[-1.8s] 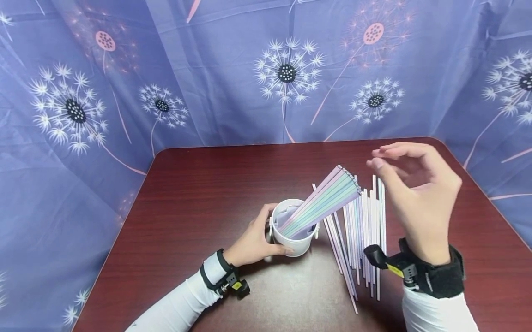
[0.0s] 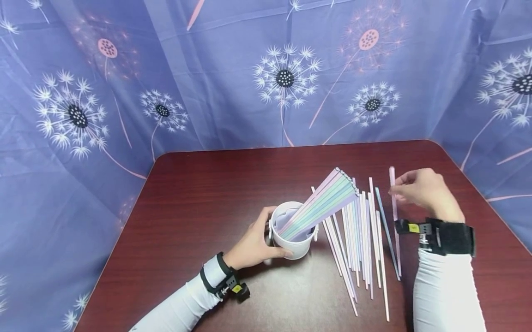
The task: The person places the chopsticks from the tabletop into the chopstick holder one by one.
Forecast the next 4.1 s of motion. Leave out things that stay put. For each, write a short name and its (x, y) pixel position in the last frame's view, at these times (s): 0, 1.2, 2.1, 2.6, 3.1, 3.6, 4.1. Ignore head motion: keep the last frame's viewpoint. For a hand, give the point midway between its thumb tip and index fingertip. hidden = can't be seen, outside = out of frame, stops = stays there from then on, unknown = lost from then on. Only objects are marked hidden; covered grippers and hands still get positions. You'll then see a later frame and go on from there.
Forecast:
lilac chopstick: (396, 219) (322, 218) (325, 219) hidden hidden hidden hidden
blue chopstick: (387, 233) (387, 233) (387, 233) (387, 232) (394, 219) (392, 198) (334, 193)
right hand: (393, 190) (346, 201) (397, 167) (384, 198) (390, 181) (416, 160) (363, 177)

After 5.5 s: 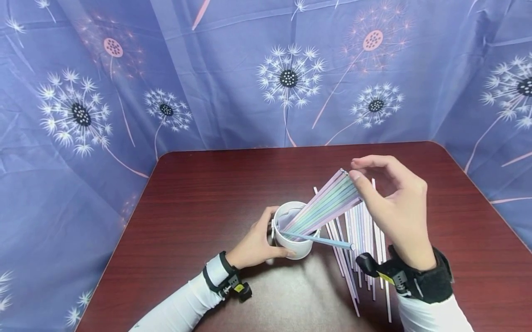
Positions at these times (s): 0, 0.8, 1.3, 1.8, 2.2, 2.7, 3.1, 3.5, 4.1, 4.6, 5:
white chopstick: (387, 288) (387, 288) (394, 249) (397, 236) (395, 235) (393, 226) (373, 237) (356, 190) (313, 207) (311, 198) (311, 198)
right hand: (358, 168) (389, 207) (395, 212) (393, 209) (390, 216) (394, 185) (397, 208) (385, 172) (335, 193) (367, 169) (398, 153)

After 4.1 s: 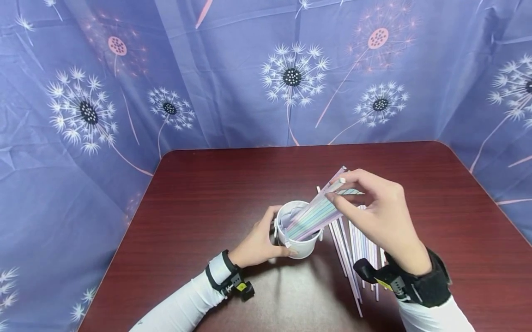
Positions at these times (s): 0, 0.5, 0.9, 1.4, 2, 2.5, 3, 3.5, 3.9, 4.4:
pink chopstick: (380, 219) (380, 219) (380, 219) (380, 219) (386, 223) (397, 207) (416, 175) (328, 178) (302, 199) (313, 198)
right hand: (337, 193) (370, 169) (402, 153) (387, 191) (384, 208) (396, 185) (426, 163) (342, 171) (332, 166) (361, 155)

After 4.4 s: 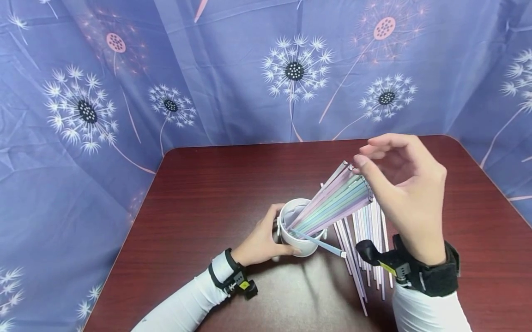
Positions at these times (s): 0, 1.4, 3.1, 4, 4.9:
white chopstick: (386, 238) (393, 215) (411, 178) (321, 200) hidden
right hand: (367, 153) (391, 200) (455, 185) (362, 161) (381, 196)

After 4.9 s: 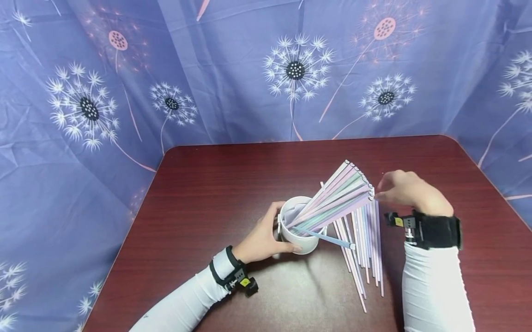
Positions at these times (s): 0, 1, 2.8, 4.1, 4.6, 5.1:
purple chopstick: (379, 243) hidden (392, 181) (324, 198) hidden hidden

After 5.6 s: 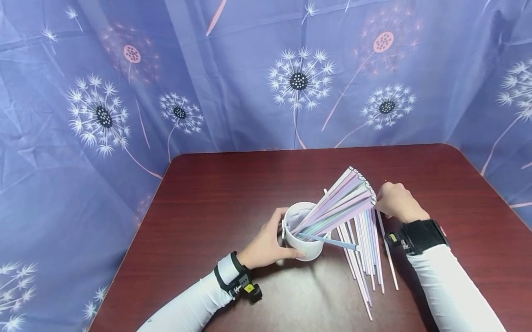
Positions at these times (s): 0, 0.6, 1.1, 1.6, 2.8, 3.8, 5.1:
white chopstick: (387, 245) (394, 224) (397, 144) (398, 154) (326, 195) hidden hidden
pink chopstick: hidden hidden hidden hidden hidden (376, 239) (388, 207)
right hand: (382, 208) (380, 186) (426, 127) (443, 152) (360, 157) (386, 187) (383, 192)

